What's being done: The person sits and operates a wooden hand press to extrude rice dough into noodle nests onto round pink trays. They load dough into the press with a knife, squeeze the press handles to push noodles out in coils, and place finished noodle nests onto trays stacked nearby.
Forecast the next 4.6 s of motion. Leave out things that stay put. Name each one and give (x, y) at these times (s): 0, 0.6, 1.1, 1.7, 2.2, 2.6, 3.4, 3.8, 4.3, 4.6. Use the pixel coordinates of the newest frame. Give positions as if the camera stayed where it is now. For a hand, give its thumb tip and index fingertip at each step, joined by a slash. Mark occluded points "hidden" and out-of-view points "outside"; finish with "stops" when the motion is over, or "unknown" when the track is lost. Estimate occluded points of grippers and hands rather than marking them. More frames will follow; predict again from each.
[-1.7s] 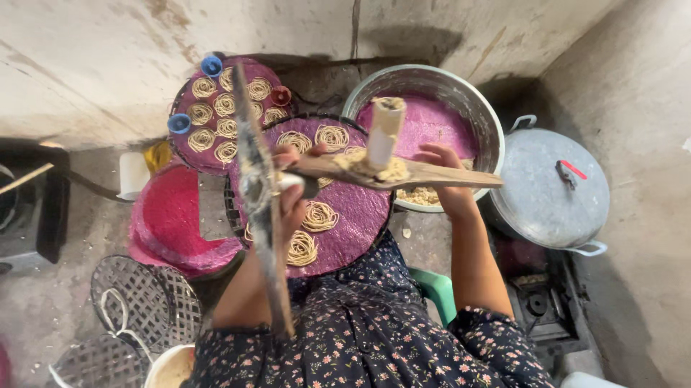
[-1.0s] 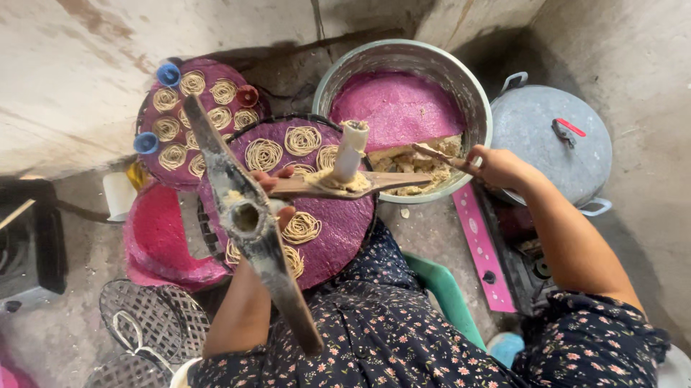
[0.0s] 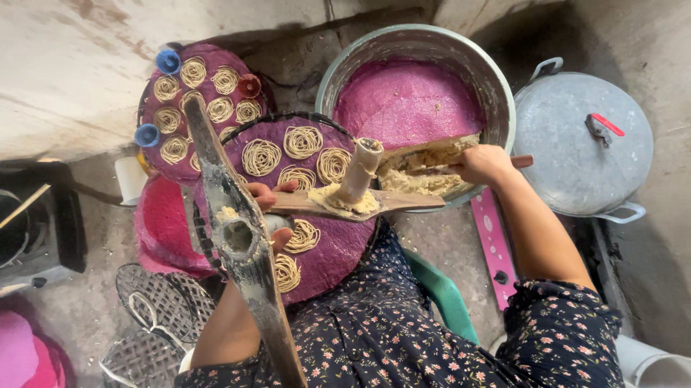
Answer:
wooden press handle with metal barrel: (238, 236) (233, 241) (257, 225) (259, 230) (248, 241) (241, 252) (248, 239) (239, 253) (373, 187) (411, 172)
wooden press handle with plunger: (351, 200) (344, 201) (361, 196) (362, 199) (353, 210) (348, 221) (349, 209) (343, 222) (398, 238) (401, 214)
knife with wooden handle: (475, 165) (478, 162) (446, 161) (484, 171) (437, 180) (451, 183) (444, 176) (460, 181) (520, 147) (538, 149)
lump of rice dough: hidden hidden hidden hidden hidden hidden hidden (421, 178) (457, 127) (439, 164)
left hand: (292, 231)/(271, 199) (289, 236)/(266, 204) (311, 224)/(291, 193) (314, 229)/(292, 201) (305, 235)/(281, 209) (298, 246)/(269, 218) (302, 236)/(273, 207) (297, 247)/(271, 222) (382, 200)/(372, 172) (404, 181)/(401, 170)
right hand: (450, 171)/(459, 169) (462, 170)/(472, 170) (426, 169)/(432, 161) (463, 179)/(474, 176) (416, 181)/(425, 181) (428, 188)/(429, 185) (419, 181)/(428, 180) (434, 187)/(441, 181) (530, 165)/(523, 154) (525, 174)/(514, 152)

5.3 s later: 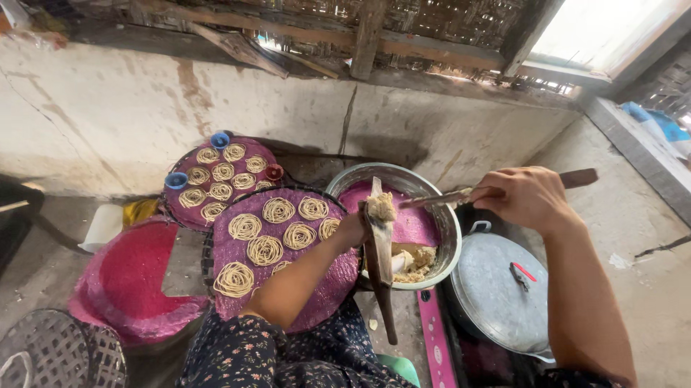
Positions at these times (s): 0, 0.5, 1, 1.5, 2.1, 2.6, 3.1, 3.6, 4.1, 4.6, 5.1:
wooden press handle with metal barrel: (380, 221) (387, 232) (385, 225) (380, 219) (389, 227) (371, 208) (382, 217) (380, 209) (371, 205) (309, 198) (255, 260)
wooden press handle with plunger: (377, 269) (376, 279) (376, 272) (375, 270) (380, 273) (384, 261) (381, 267) (382, 261) (376, 256) (366, 268) (331, 247)
knife with wooden handle: (491, 191) (440, 211) (474, 196) (463, 199) (445, 200) (441, 198) (431, 232) (426, 233) (430, 241) hidden hidden
lump of rice dough: (380, 207) (390, 218) (386, 215) (382, 204) (391, 213) (369, 195) (384, 208) (387, 201) (353, 198) (309, 196) hidden
left hand: (373, 227)/(371, 223) (382, 236)/(379, 236) (376, 229)/(377, 224) (375, 228)/(373, 220) (385, 232)/(382, 229) (366, 213)/(363, 209) (376, 226)/(374, 221) (381, 221)/(376, 217) (374, 212)/(370, 199) (328, 226)/(336, 203) (263, 281)/(270, 243)
right hand: (472, 202)/(477, 193) (415, 224)/(415, 217) (447, 206)/(453, 202) (441, 211)/(448, 201) (410, 220)/(417, 210) (443, 210)/(446, 198) (435, 237)/(437, 230) (425, 235)/(425, 230) (431, 244)/(432, 237) (408, 262)/(354, 267) (316, 286)/(344, 222)

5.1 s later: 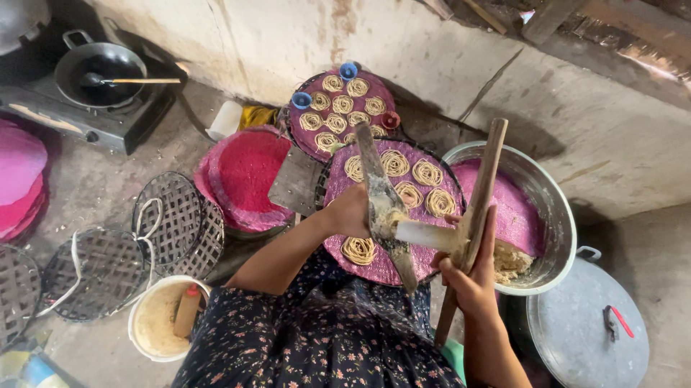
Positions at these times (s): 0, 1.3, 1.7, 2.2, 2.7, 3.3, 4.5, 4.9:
wooden press handle with metal barrel: (384, 212) (462, 286) (438, 267) (441, 274) (433, 277) (436, 267) (458, 235) (453, 232)
wooden press handle with plunger: (471, 232) (519, 276) (470, 262) (474, 272) (466, 278) (475, 284) (495, 235) (489, 237)
left hand: (384, 233)/(404, 202) (478, 204)/(514, 165) (416, 153)/(433, 172) (412, 150)/(432, 175) (404, 154)/(422, 185) (430, 259)/(435, 264) (428, 105)/(479, 113) (418, 120)/(453, 127)
right hand: (446, 264)/(490, 211) (559, 366)/(475, 318) (500, 327)/(459, 300) (508, 355)/(477, 337) (492, 358)/(467, 331) (486, 361)/(474, 331) (512, 284)/(484, 277) (505, 290)/(486, 285)

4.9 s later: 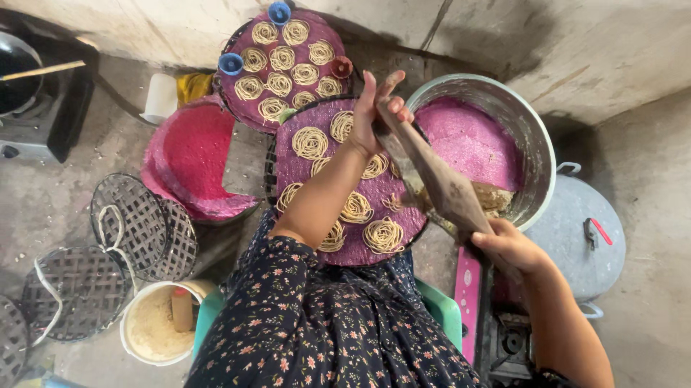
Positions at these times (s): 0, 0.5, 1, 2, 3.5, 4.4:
wooden press handle with metal barrel: (419, 185) (419, 186) (407, 188) (463, 175) (469, 173) (469, 173)
wooden press handle with plunger: (451, 191) (451, 193) (444, 209) (494, 183) (455, 170) (455, 170)
left hand: (358, 72)/(399, 72) (349, 59)/(394, 58) (350, 75)/(399, 76) (404, 196)/(396, 180) (245, 198)/(246, 186) (249, 201)/(247, 185)
right hand: (474, 238)/(457, 233) (471, 243)/(464, 226) (463, 263)/(458, 237) (491, 236)/(482, 225) (401, 247)/(407, 243) (404, 236)/(402, 233)

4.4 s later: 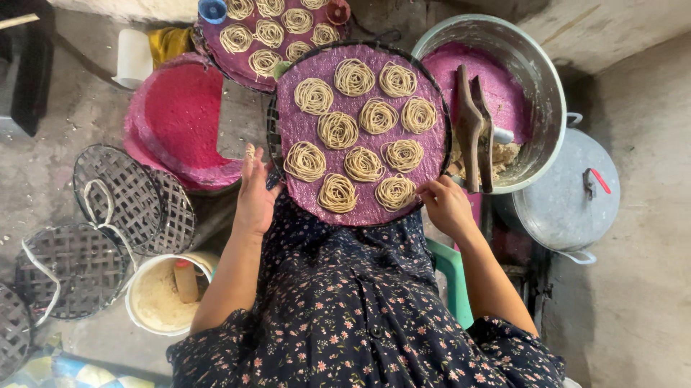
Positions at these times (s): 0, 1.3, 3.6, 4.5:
round red liner sheet: (184, 116) (184, 116) (150, 135) (151, 108)
left hand: (255, 162)/(250, 145) (258, 160)/(254, 144) (133, 145)/(117, 147) (118, 119)/(88, 105)
right hand: (423, 194)/(421, 191) (393, 151)/(396, 150) (408, 176)/(411, 171) unknown

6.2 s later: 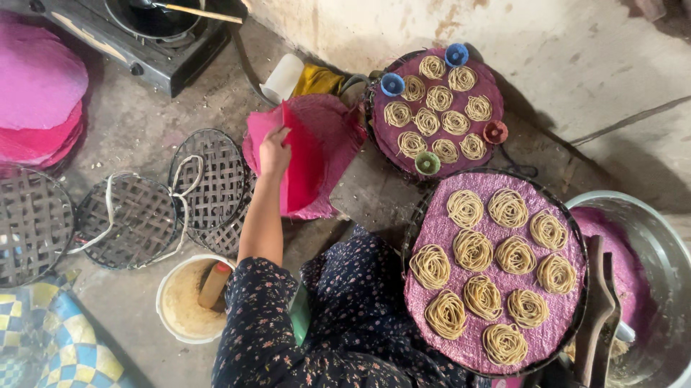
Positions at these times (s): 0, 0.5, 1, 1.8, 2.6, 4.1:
wooden press handle with metal barrel: (612, 318) (612, 318) (612, 318) (612, 318) (612, 318) (495, 322)
wooden press handle with plunger: (596, 309) (596, 309) (596, 309) (596, 309) (596, 309) (549, 348)
round red liner sheet: (301, 160) (281, 113) (367, 178) (492, 273) (486, 280) (513, 328)
left hand: (290, 137)/(290, 118) (289, 88)/(287, 48) unknown

